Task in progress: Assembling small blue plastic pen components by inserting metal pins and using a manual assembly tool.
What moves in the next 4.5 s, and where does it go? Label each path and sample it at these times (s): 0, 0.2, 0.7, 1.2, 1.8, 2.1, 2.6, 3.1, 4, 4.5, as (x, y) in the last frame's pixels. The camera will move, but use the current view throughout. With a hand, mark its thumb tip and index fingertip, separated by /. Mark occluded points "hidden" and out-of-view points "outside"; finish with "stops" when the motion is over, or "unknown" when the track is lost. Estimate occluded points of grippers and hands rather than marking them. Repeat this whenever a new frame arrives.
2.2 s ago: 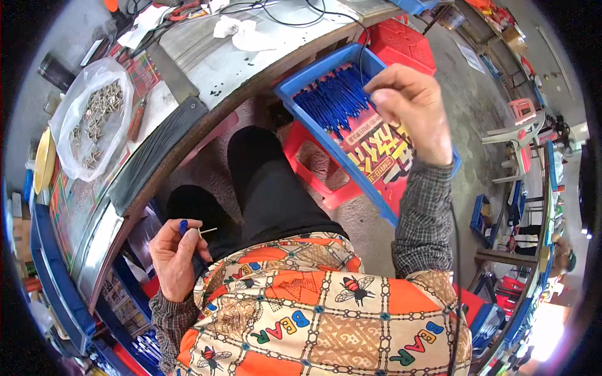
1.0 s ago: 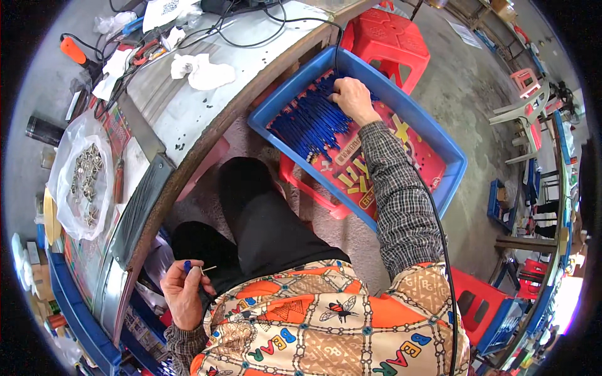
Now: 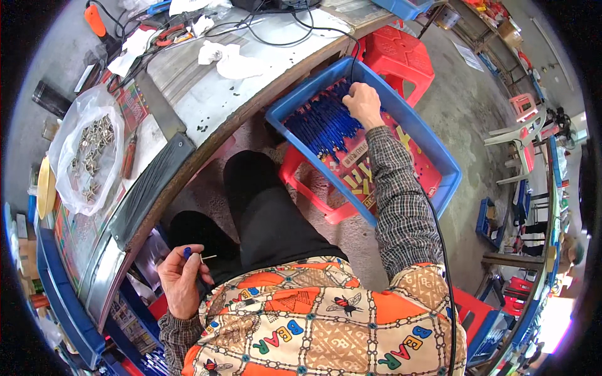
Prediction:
blue plastic leg with threaded metal pin: (187, 254) (188, 253) (185, 256) (204, 243) (176, 251) (167, 259) (171, 263) (190, 267) (181, 275) (187, 266)
long blue plastic compass leg: hidden (352, 91) (321, 89) (201, 217) (168, 228) (157, 236) (163, 239) (191, 243) (221, 249) (232, 210)
left hand: (195, 254)/(201, 250) (195, 253)/(202, 249) (196, 255)/(200, 250) (216, 245)/(220, 242) (185, 243)/(189, 250) (177, 248)/(179, 254) (181, 251)/(181, 257) (202, 260)/(204, 270) (189, 275)/(200, 274) (194, 271)/(196, 259)
right hand: (349, 97)/(353, 96) (353, 91)/(353, 88) (316, 91)/(315, 89) (195, 220)/(198, 213) (206, 263)/(205, 251) (199, 266)/(203, 259) (198, 267)/(210, 262) (204, 239)/(197, 232) (217, 232)/(203, 228) (221, 238)/(214, 229)

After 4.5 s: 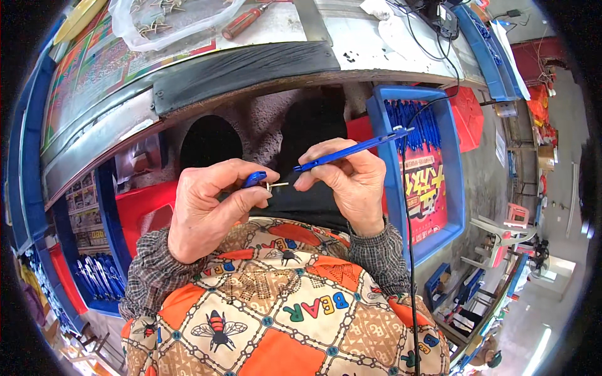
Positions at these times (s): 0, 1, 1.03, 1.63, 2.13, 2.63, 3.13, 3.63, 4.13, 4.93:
blue plastic leg with threaded metal pin: (254, 180) (272, 185) (272, 185) (219, 160) (186, 149) (195, 148) (201, 150) (206, 152) (211, 153) (217, 156)
long blue plastic compass leg: (350, 150) (331, 147) (330, 146) (267, 107) (222, 90) (221, 92) (225, 89) (227, 89) stops
red-handled screwdriver: (245, 21) (245, 21) (245, 21) (245, 21) (242, 25) (272, 87) (244, 167) (232, 174) (197, 168) (220, 151)
left hand: (263, 190)/(272, 177) (280, 184)/(281, 171) (280, 184)/(281, 171) (233, 155)/(224, 148) (201, 139)/(190, 134) (206, 138)/(192, 134) (210, 139)/(196, 135) (213, 145)/(200, 136) (213, 159)/(203, 131) (218, 152)/(207, 132)
right hand: (313, 169)/(311, 156) (303, 169)/(299, 158) (302, 169)/(298, 158) (288, 130)/(285, 126) (264, 19)/(253, 11) (258, 96)/(262, 56) (239, 175)/(225, 144) (234, 181)/(214, 152) (214, 211)/(190, 182) (225, 153)/(202, 127)

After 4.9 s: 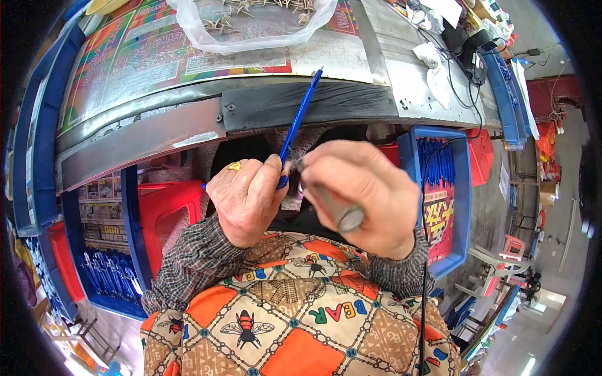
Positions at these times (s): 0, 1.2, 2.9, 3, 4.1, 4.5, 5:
blue plastic leg with threaded metal pin: (281, 182) (274, 180) (306, 207) (305, 206) (329, 197) stops
long blue plastic compass leg: (301, 113) (308, 116) (391, 172) (396, 171) (402, 177) stops
red-handled screwdriver: (329, 197) (382, 76) (340, 48) stops
left hand: (279, 176)/(277, 158) (279, 170)/(275, 160) (330, 212)/(323, 196) (328, 212)/(321, 194) (346, 207)/(343, 195) stops
right hand: (312, 191)/(310, 170) (355, 78)/(369, 50) (373, 187)/(361, 177) (373, 187)/(362, 176) (364, 195)/(361, 181) stops

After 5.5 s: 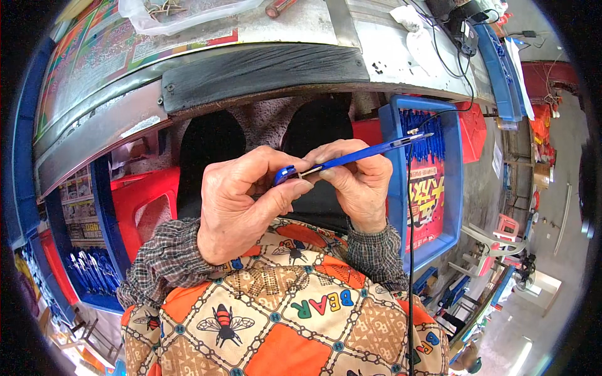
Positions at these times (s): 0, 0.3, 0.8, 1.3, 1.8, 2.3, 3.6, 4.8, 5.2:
blue plastic leg with threaded metal pin: (283, 174) (283, 174) (283, 172) (281, 168) (279, 173) (279, 174) (278, 192) (271, 191) (227, 182)
long blue plastic compass leg: (369, 151) (368, 153) (364, 158) (359, 159) (349, 170) (328, 149) (309, 171) (310, 211) (305, 150)
left hand: (305, 185)/(301, 171) (304, 185)/(300, 174) (305, 183)/(301, 171) (303, 179)/(301, 167) (302, 179)/(302, 172) (294, 182)/(295, 174) (298, 202)/(298, 189) (285, 197)/(285, 182) (280, 208)/(288, 195)
right hand: (321, 172)/(321, 158) (322, 173)/(320, 159) (321, 169)/(316, 155) (318, 171)/(316, 160) (316, 174)/(314, 164) (310, 172)/(308, 163) (322, 192)/(312, 176) (312, 182)/(305, 161) (297, 194)/(306, 182)

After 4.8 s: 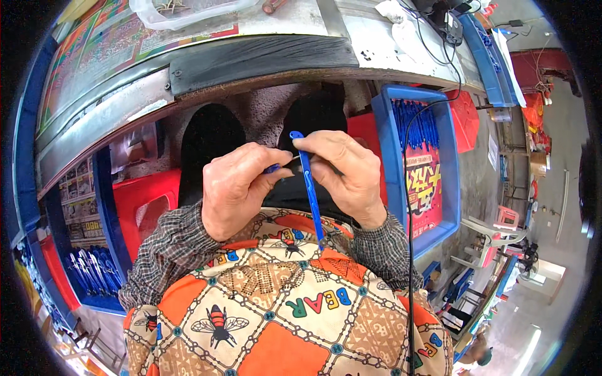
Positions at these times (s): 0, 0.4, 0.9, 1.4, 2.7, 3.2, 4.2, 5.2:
blue plastic leg with threaded metal pin: (271, 169) (229, 160) (279, 190) (275, 192) (281, 204) (262, 194) (257, 192) (265, 198)
long blue plastic compass leg: (309, 186) (302, 129) (293, 140) (311, 176) (294, 145) (295, 174) (290, 175) (300, 192)
left hand: (284, 175)/(284, 159) (280, 186)/(288, 170) (282, 189)/(293, 175) (288, 193)/(291, 177) (279, 202)/(294, 189) (281, 198)/(285, 182) (270, 187)/(278, 175) (264, 194)/(282, 180)
right hand: (310, 159)/(302, 138) (296, 171)/(304, 160) (305, 160)/(299, 165) (302, 177)/(301, 167) (298, 178)/(302, 184) (293, 169)/(280, 157) (301, 183)/(287, 189) (326, 200)/(299, 213)

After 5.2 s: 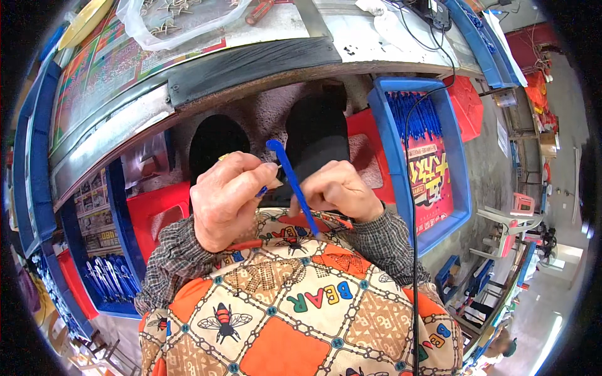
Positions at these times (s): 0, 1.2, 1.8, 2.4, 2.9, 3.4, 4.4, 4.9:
blue plastic leg with threaded metal pin: (261, 192) (270, 205) (267, 210) (231, 181) (241, 190) (237, 196) (229, 163) (243, 162)
long blue plastic compass leg: (293, 183) (295, 173) (297, 172) (269, 171) (290, 190) (277, 189) (264, 162) (281, 160)
left hand: (261, 188)/(274, 172) (273, 203)/(286, 190) (275, 207)/(284, 195) (256, 182)/(249, 176) (260, 183)/(259, 172) (266, 202)/(259, 191) (247, 166)/(248, 164) (251, 166)/(256, 140)
right hand: (318, 188)/(297, 205) (300, 161)/(276, 154) (301, 161)/(280, 154) (278, 185)/(280, 178) (303, 203)/(288, 205) (284, 178)/(276, 159) (270, 183)/(285, 187) (279, 169)/(276, 178)

